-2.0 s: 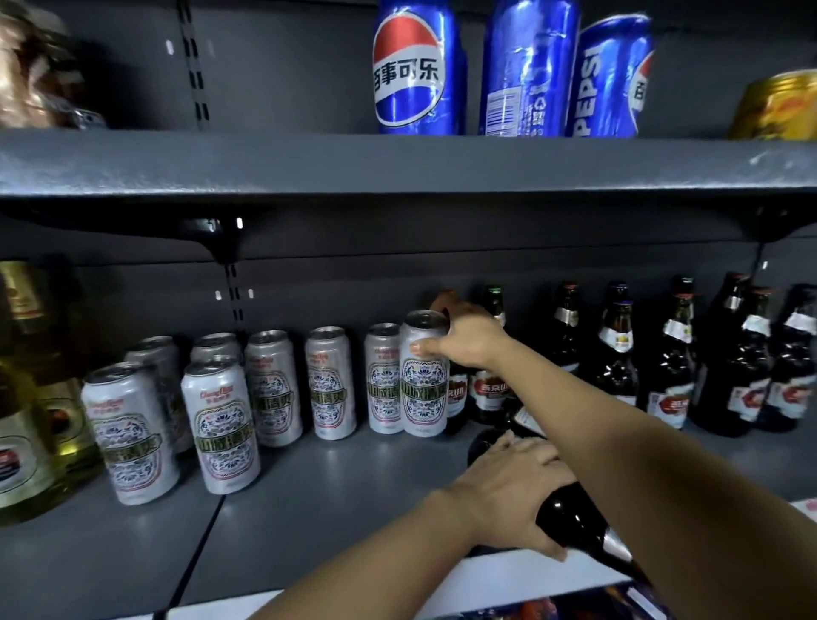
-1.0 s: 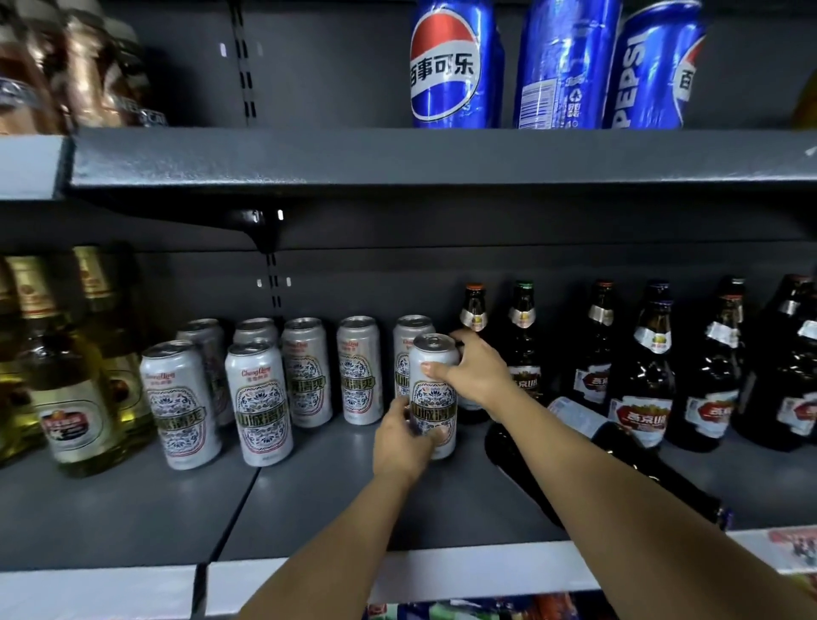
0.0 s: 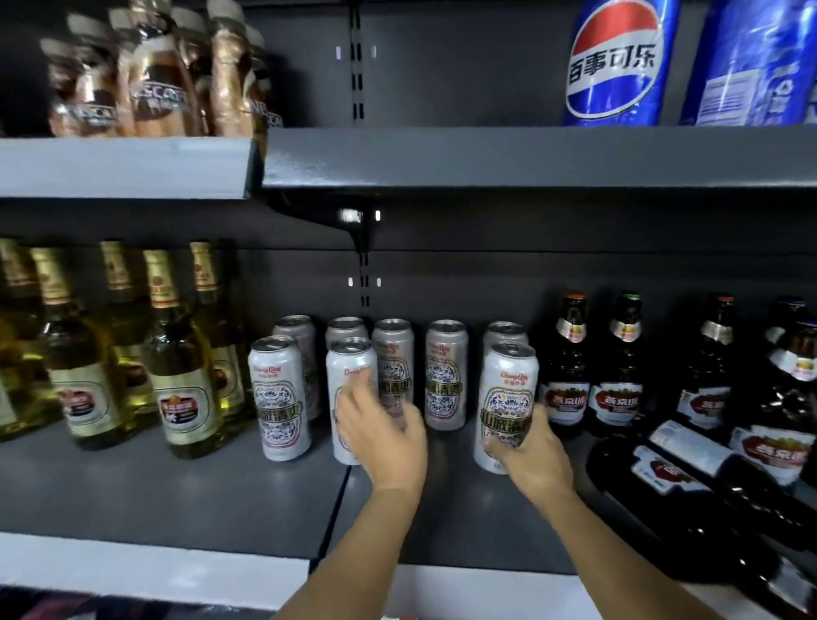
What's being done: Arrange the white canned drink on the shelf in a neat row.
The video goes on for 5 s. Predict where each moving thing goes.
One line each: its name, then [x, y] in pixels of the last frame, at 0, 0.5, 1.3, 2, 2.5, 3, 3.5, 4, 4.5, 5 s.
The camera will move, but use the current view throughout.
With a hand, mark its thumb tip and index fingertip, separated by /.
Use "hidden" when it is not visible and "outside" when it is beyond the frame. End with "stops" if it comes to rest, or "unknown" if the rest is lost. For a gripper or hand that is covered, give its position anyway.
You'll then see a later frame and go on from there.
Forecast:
white beer can: [507, 407] [451, 408] [513, 404] stops
white beer can: [351, 399] [353, 395] [406, 400] [442, 395] [435, 400] stops
white beer can: [280, 399] [280, 399] [280, 399] [280, 399] [277, 395] [339, 397] [387, 402] [377, 408] [377, 408] [391, 409]
white beer can: [300, 360] [300, 360] [300, 360] [300, 360] [300, 360] [300, 360] [300, 360] [298, 365] [293, 388] [323, 401]
left hand: [407, 406]/[376, 373] [376, 419]/[338, 397] [431, 432]/[392, 409] [464, 430]/[423, 396] [301, 405]/[230, 389] [366, 435]/[332, 404] [393, 435]/[374, 410] [320, 391]/[283, 368] [312, 413]/[285, 396] [340, 435]/[313, 415]
right hand: [487, 440]/[518, 417] [430, 442]/[462, 415] [492, 437]/[523, 418] [492, 455]/[534, 414] [423, 458]/[410, 427] [398, 460]/[393, 434] [388, 435]/[394, 427] [304, 439]/[307, 448] [356, 417]/[373, 410] [369, 446]/[415, 435]

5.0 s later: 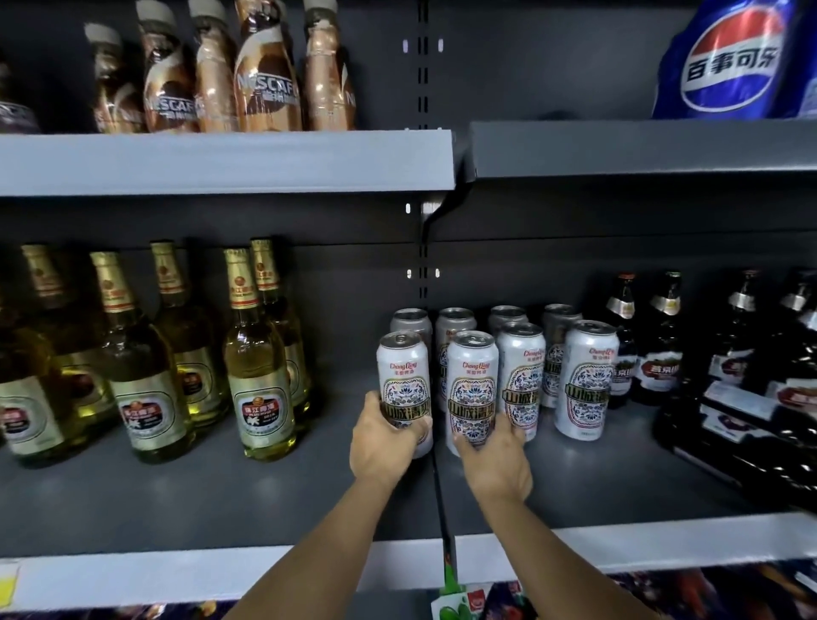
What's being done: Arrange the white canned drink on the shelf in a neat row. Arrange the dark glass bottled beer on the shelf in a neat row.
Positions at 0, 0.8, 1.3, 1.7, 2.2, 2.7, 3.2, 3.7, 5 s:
dark beer bottle with green cap: [740, 450] [740, 450] [740, 450] [740, 450] [740, 450] [740, 450] [733, 462] [729, 456] [702, 395]
dark beer bottle with blue cap: [772, 415] [772, 415] [772, 415] [772, 415] [772, 415] [772, 415] [761, 421] [762, 422] [776, 396]
left hand: [429, 421]/[397, 405] [423, 410]/[368, 388] [443, 417]/[401, 389] [497, 439]/[441, 399] [492, 446]/[448, 399] [582, 445]/[577, 425] outside/[810, 441] outside [764, 368]/[723, 353]
right hand: [456, 429]/[495, 415] [483, 417]/[509, 416] [502, 409]/[544, 378] [501, 412]/[544, 398] [494, 371]/[510, 340] [639, 387]/[649, 361] outside outside [790, 312]/[804, 296]

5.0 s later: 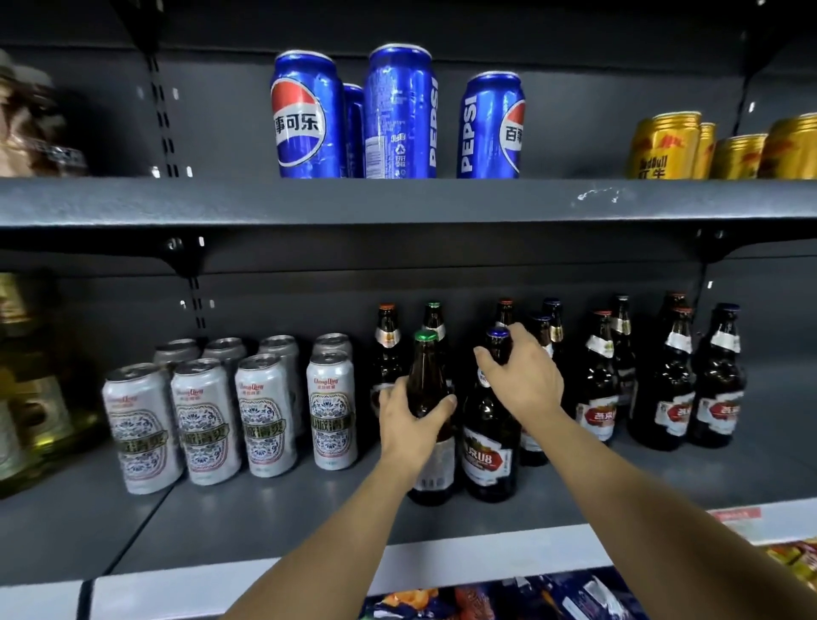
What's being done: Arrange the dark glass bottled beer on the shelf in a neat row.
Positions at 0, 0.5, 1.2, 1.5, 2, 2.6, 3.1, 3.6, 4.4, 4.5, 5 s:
dark beer bottle with green cap: [430, 422] [429, 424] [429, 424] [429, 424] [429, 424] [429, 424] [427, 414] [431, 412] [409, 393] stops
dark beer bottle with orange cap: [387, 364] [391, 368] [387, 373] [394, 373] [409, 368] [416, 323] stops
dark beer bottle with green cap: [435, 339] [435, 339] [436, 358] [445, 365] [462, 368] stops
left hand: [453, 396]/[431, 382] [395, 323]/[387, 321] [397, 323]/[388, 306] [407, 323]/[395, 302] [424, 324]/[410, 306] [430, 294]/[430, 312] [464, 428]/[406, 394] [450, 446]/[418, 406] [429, 437]/[397, 395] [428, 436]/[395, 393] [514, 470]/[465, 406]
right hand: [481, 342]/[508, 327] [486, 283]/[482, 296] [424, 312]/[426, 299] [436, 311]/[439, 309] [455, 313]/[457, 307] [437, 309]/[436, 323] [414, 340]/[418, 325] [415, 347]/[417, 337] [410, 324]/[433, 326] [425, 330]/[453, 334] [473, 358]/[483, 347]

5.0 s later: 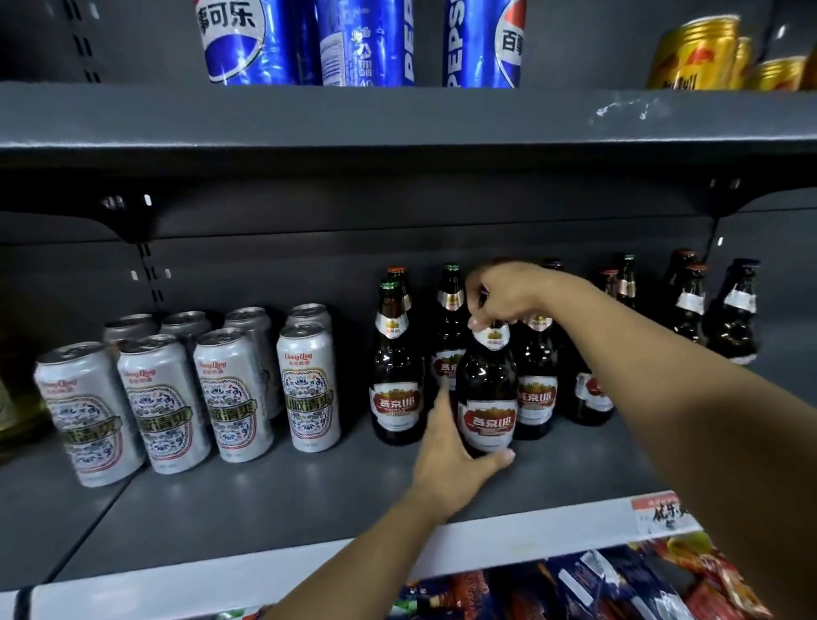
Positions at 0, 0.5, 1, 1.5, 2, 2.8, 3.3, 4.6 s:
dark beer bottle with blue cap: [486, 384] [470, 370] [472, 363] stops
dark beer bottle with orange cap: [680, 271] [680, 271] [680, 271] [680, 271] [680, 271] [680, 271] [680, 271] [705, 296]
dark beer bottle with orange cap: [687, 311] [687, 311] [687, 311] [687, 311] [687, 311] [687, 311] [668, 350] [669, 360]
dark beer bottle with blue cap: [734, 320] [734, 320] [734, 320] [734, 320] [734, 320] [734, 320] [712, 345] [765, 330]
left hand: [510, 448]/[456, 379] [490, 410]/[440, 373] [500, 424]/[459, 377] [584, 418]/[545, 382] [649, 344]/[584, 303] [664, 339]/[634, 292] [706, 363]/[640, 308] [655, 272]/[629, 266]
right hand: [464, 325]/[475, 313] [455, 314]/[455, 299] [505, 275]/[524, 272] [517, 265]/[521, 259] [707, 254]/[711, 261] [765, 256]/[761, 261] [705, 386]/[717, 341] [685, 270]/[669, 266]

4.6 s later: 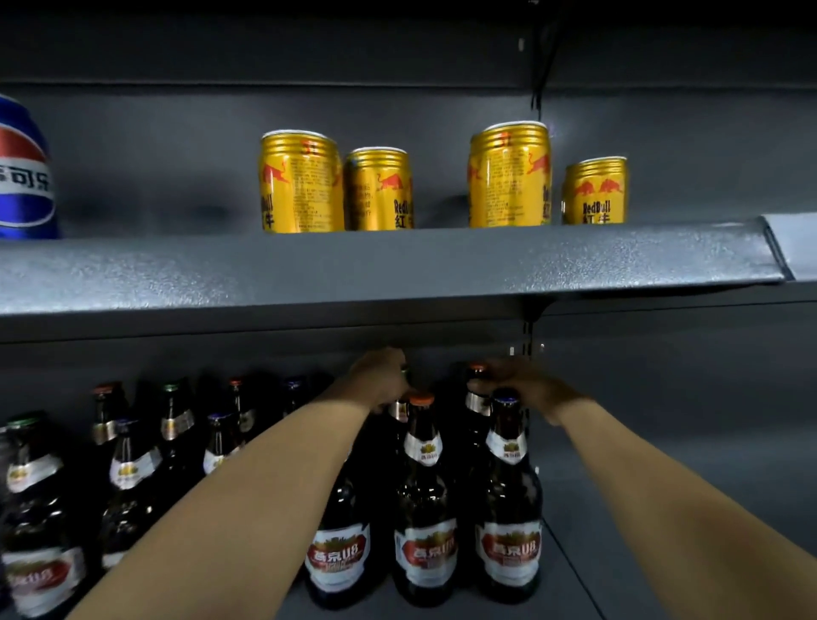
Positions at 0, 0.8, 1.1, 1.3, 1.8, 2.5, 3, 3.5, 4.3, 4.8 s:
dark beer bottle with green cap: [179, 441] [179, 441] [179, 441] [179, 441] [179, 441] [182, 429] [184, 421] [185, 443] [182, 404] [184, 413]
dark beer bottle with red cap: [240, 409] [240, 409] [240, 409] [240, 409] [240, 409] [240, 409] [210, 441] [191, 436] [1, 454] [1, 454]
dark beer bottle with blue cap: [294, 394] [294, 394] [294, 394] [291, 461] [314, 448] [327, 414] hidden hidden hidden hidden
dark beer bottle with green cap: [400, 415] [416, 390] [419, 401] stops
dark beer bottle with orange cap: [477, 428] [479, 429] [473, 385] stops
left hand: [429, 392]/[412, 380] [429, 373]/[418, 356] [334, 351]/[319, 339] [317, 389]/[298, 378] [333, 393]/[342, 379] [285, 356]/[279, 347] [210, 370]/[224, 361] [212, 384]/[216, 381] [195, 399]/[197, 389] [202, 388]/[197, 386]
right hand: [474, 388]/[470, 379] [478, 372]/[483, 375] [431, 298]/[432, 293] [364, 358]/[348, 364] [369, 352]/[357, 352] [334, 354]/[317, 355] [231, 384]/[245, 367] [238, 389]/[254, 384] [226, 354]/[228, 349] [226, 342]/[243, 343]

